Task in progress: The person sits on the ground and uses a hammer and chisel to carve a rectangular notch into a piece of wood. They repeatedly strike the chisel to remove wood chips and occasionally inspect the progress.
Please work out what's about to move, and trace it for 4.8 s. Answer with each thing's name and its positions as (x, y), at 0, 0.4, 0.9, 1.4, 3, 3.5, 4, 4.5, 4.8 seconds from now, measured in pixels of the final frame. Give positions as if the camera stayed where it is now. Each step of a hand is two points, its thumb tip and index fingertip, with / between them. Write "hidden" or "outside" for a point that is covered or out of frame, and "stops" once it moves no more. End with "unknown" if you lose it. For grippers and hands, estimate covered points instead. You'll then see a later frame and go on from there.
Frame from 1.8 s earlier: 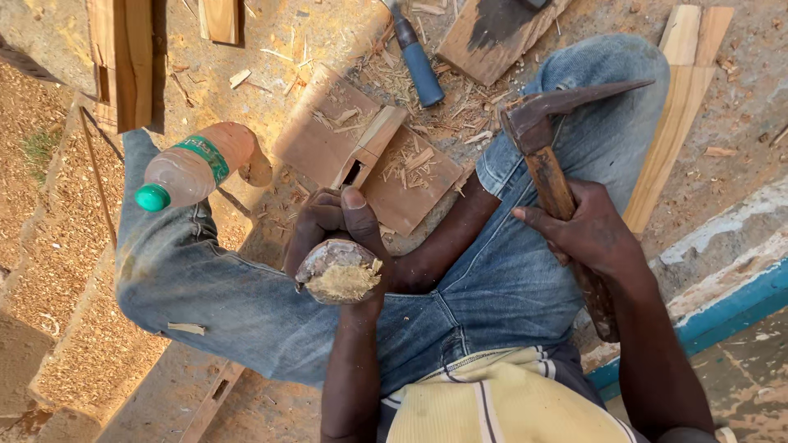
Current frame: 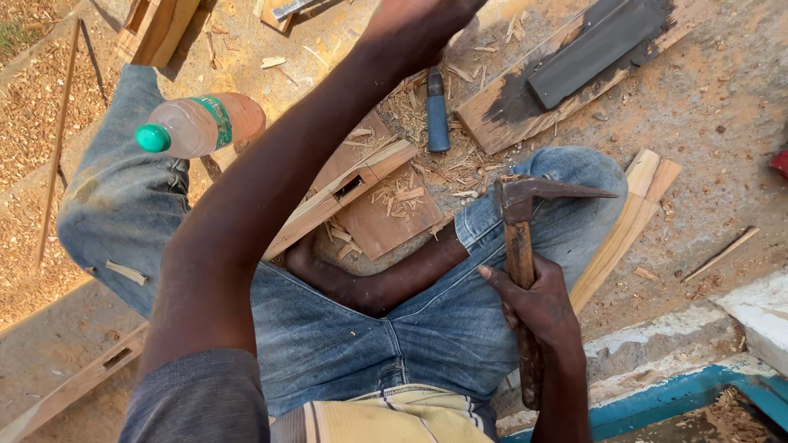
adze-style hammer with wooden handle: (518, 252) (531, 239) (534, 235) (539, 240) (602, 417) (544, 349) (595, 320) (499, 397) (442, 201)
blue-handled chisel: (436, 105) (457, 102) (235, 185) (227, 256) (368, 219) (375, 211) (371, 203) (362, 205) (301, 237)
right hand: (484, 273)/(505, 282) (493, 258)/(517, 267) (496, 255)/(519, 266) (500, 256)/(526, 269) outside/(706, 426) (679, 343)/(658, 364) (480, 278)/(512, 282) (480, 331)/(513, 306) (482, 219)/(483, 197)

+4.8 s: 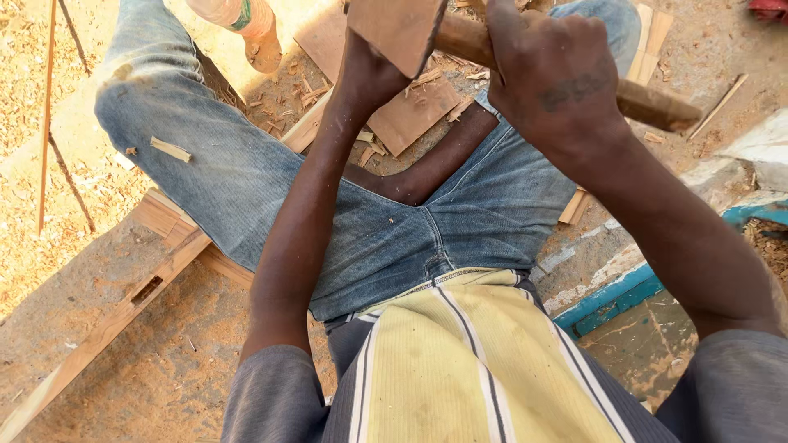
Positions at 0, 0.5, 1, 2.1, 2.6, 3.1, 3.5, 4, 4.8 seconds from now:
adze-style hammer with wooden handle: (468, 39) (559, 104) (559, 108) (761, 40) (460, 50) (465, 44) (546, 100) (576, 103) (575, 82)
blue-handled chisel: (361, 30) (225, 43) (345, 57) (371, 53) (399, 64) (388, 32) outside (338, 36) (384, 20)
left hand: (427, 51)/(410, 26) outside/(280, 30) (390, 32)/(358, 58) (411, 33)/(385, 53) (435, 51)/(409, 10) (440, 38)/(423, 25) outside outside/(356, 36) outside/(395, 25)
right hand: (507, 53)/(509, 18) (520, 123)/(544, 143) (525, 131)/(545, 144) (654, 52)/(685, 35) (493, 77)/(505, 36) (499, 66)/(511, 35) (512, 119)/(538, 121) (542, 123)/(561, 143) (528, 103)/(543, 113)

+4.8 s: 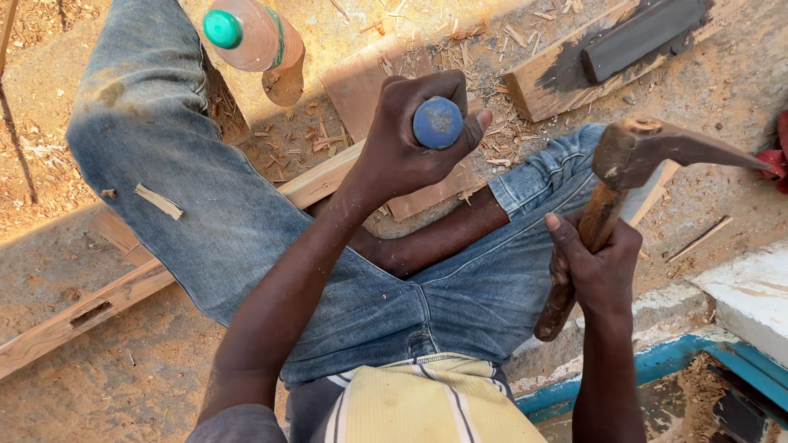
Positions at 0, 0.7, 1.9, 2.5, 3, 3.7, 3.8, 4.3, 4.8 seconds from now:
adze-style hammer with wooden handle: (600, 215) outside (580, 217) (597, 206) outside (600, 244) (523, 144) (569, 217) (584, 221)
blue-handled chisel: (437, 123) (444, 124) (406, 117) (413, 157) (438, 152) (439, 116) (435, 122) (412, 143) (385, 162)
left hand: (493, 119)/(446, 129) (485, 129)/(445, 129) (462, 111)/(411, 123) (464, 143)/(416, 160) (483, 148)/(443, 154) (482, 120)/(439, 125) (480, 126)/(448, 122) (480, 127)/(430, 149) (444, 138)/(398, 162)
right hand: (550, 218)/(560, 230) (657, 196)/(694, 208) (543, 219)/(560, 242) (564, 211)/(574, 237) (692, 236)/(708, 244) (589, 196)/(628, 200) (546, 165)/(572, 160) (531, 224)/(546, 243) (551, 231)/(559, 247)

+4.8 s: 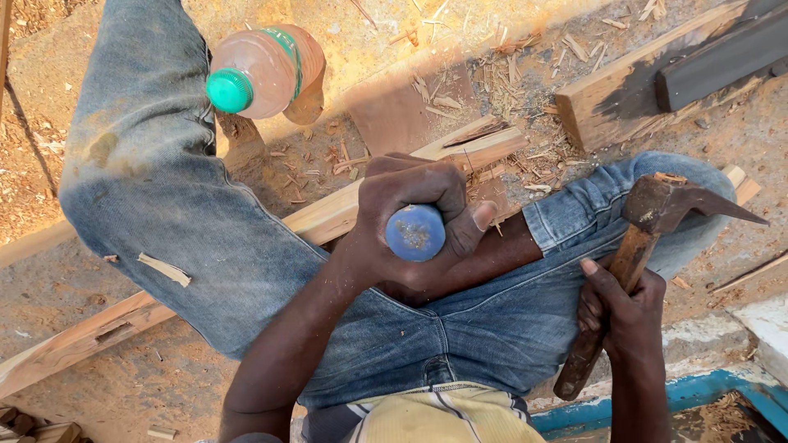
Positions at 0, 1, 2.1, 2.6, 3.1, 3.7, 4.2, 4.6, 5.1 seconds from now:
adze-style hammer with wooden handle: (629, 258) (602, 251) (654, 263) (651, 262) (704, 438) (722, 268) (686, 267) stops
blue-handled chisel: (415, 233) (489, 139) (372, 234) (444, 240) (482, 188) (382, 264) (476, 173) (557, 62) (531, 25)
long wooden beam with rectangular notches: (320, 219) (320, 219) (320, 219) (320, 219) (320, 219) (320, 219) (320, 219) (319, 186) (320, 189)
left hand: (486, 210)/(429, 231) (531, 157)/(495, 140) (472, 226)/(403, 243) (512, 229)/(450, 237) (534, 189)/(482, 189) (466, 236)/(414, 247) (455, 297)/(392, 178) (193, 259)/(154, 239) (245, 266)/(213, 246)
right hand: (590, 265)/(596, 283) (575, 247)/(599, 228) (621, 259)/(624, 291) (611, 275)/(613, 278) outside (681, 249)/(682, 271) (458, 235)/(464, 216) (506, 104)/(524, 77) (485, 63)/(502, 58)

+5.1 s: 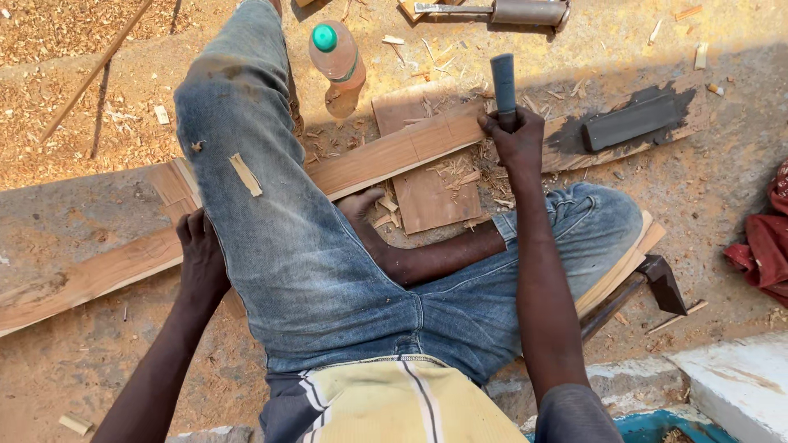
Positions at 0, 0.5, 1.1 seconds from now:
blue-handled chisel: (505, 92) (498, 80) (544, 98)
left hand: (250, 240)/(231, 212) (260, 225)/(245, 189) (292, 165)/(280, 112)
right hand: (473, 112)/(485, 113) (485, 96)/(495, 102) (489, 123)/(504, 116)

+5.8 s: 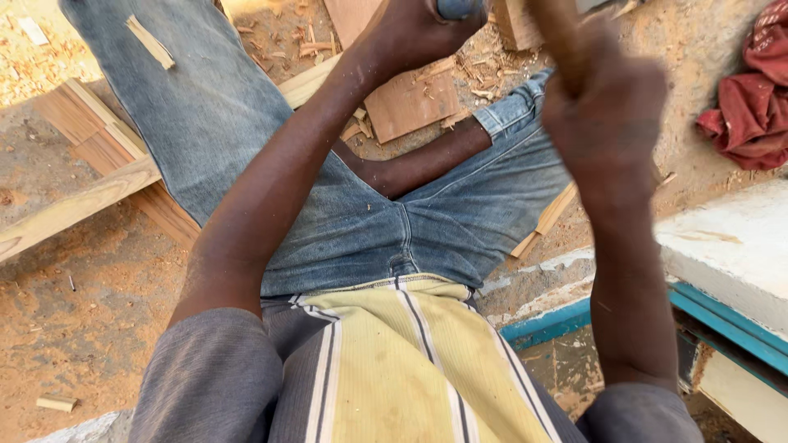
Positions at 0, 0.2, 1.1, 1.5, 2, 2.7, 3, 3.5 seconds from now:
adze-style hammer with wooden handle: (560, 37) (553, 108) (575, 127) (570, 128) (572, 127) (578, 44) (500, 41) (568, 37)
blue-handled chisel: (454, 9) (446, 4) outside (383, 23) (390, 23) (437, 2) (425, 23) (451, 4)
left hand: (482, 27)/(474, 1) (486, 18)/outside outside/(389, 22) (439, 13)/(402, 35) (441, 15)/(402, 34) (466, 15)/outside (466, 20)/outside (481, 18)/(468, 10)
right hand: (552, 72)/(572, 67) (537, 148)/(546, 143) (538, 162)/(545, 161) (531, 161)/(541, 160) (531, 156)/(541, 153) (551, 81)/(572, 81) (536, 74)/(547, 46) (568, 46)/(584, 29)

